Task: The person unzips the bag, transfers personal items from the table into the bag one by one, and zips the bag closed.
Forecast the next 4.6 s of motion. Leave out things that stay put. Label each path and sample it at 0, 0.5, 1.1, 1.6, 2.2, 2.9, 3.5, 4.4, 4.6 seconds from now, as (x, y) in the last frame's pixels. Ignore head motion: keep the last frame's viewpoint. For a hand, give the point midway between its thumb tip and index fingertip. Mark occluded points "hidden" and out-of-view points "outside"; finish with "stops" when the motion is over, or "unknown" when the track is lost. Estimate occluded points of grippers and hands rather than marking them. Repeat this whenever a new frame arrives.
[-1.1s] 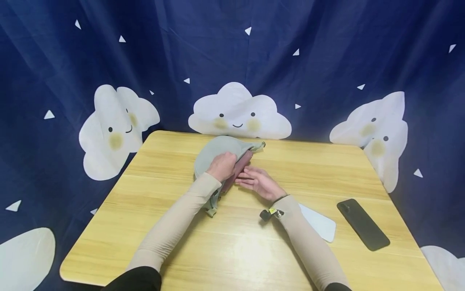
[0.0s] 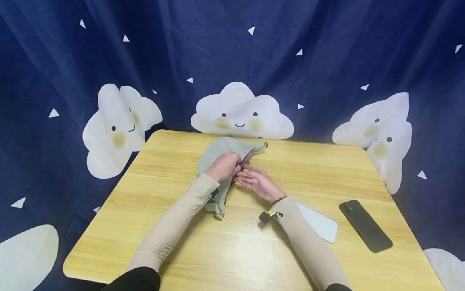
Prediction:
left hand: (237, 168) (237, 170) (243, 162) (246, 162) (248, 165) (232, 180) (230, 181) (224, 178) (223, 177)
right hand: (241, 170) (241, 169) (250, 165) (249, 163) (249, 165) (240, 177) (246, 172) (335, 178) (347, 189)

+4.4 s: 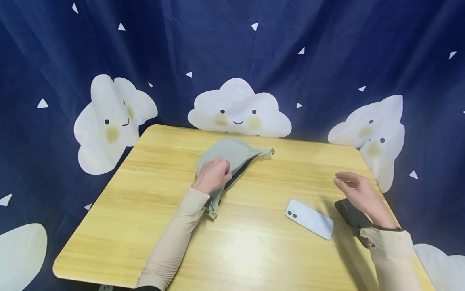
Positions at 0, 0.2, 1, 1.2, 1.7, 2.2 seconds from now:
right hand: (334, 177) (345, 187) (369, 219) (368, 222) (364, 225) (360, 232)

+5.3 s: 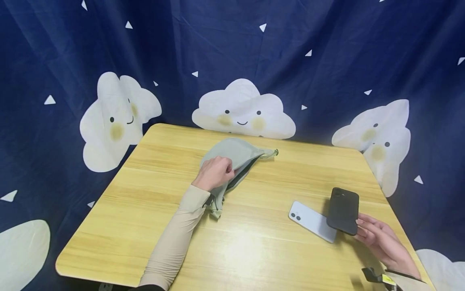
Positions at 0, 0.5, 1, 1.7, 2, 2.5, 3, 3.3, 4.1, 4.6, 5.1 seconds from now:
black smartphone: hidden hidden hidden (305, 195) (300, 195) (290, 194) (282, 192) (276, 190) (258, 183) (251, 178) (249, 174)

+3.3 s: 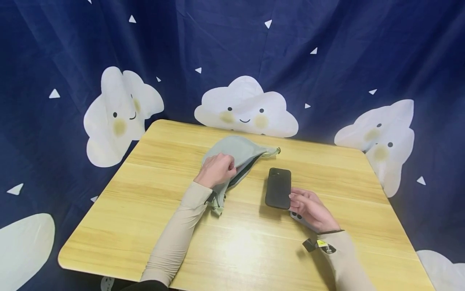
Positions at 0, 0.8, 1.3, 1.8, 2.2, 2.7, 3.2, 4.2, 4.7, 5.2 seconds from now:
black smartphone: (278, 188) (261, 181) (254, 176) (252, 172) (247, 168) (243, 168) (243, 169) (242, 168) (241, 168) hidden
right hand: (287, 195) (268, 188) (262, 182) (260, 178) (255, 173) (246, 171) (248, 171) (248, 169) (246, 167) (243, 166)

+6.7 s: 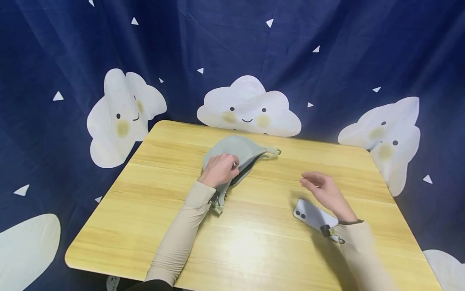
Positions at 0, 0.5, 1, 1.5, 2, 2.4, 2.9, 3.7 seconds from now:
white smartphone: (318, 220) (318, 220) (317, 220) (317, 219) (318, 220) (319, 224) (322, 226) (319, 230)
right hand: (301, 178) (320, 196) (321, 212) (319, 220) (319, 222) (321, 224) (324, 223) (329, 228)

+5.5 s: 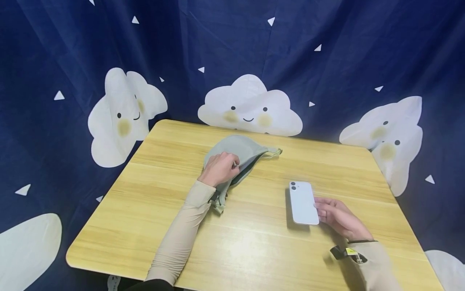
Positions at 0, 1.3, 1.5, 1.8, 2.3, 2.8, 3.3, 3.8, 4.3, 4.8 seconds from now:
white smartphone: (304, 203) (276, 188) (272, 186) (268, 182) (264, 176) (260, 173) (252, 169) (248, 169) stops
right hand: (313, 205) (283, 191) (280, 188) (275, 185) (271, 178) (267, 176) (259, 170) (255, 170) (253, 169) (251, 169)

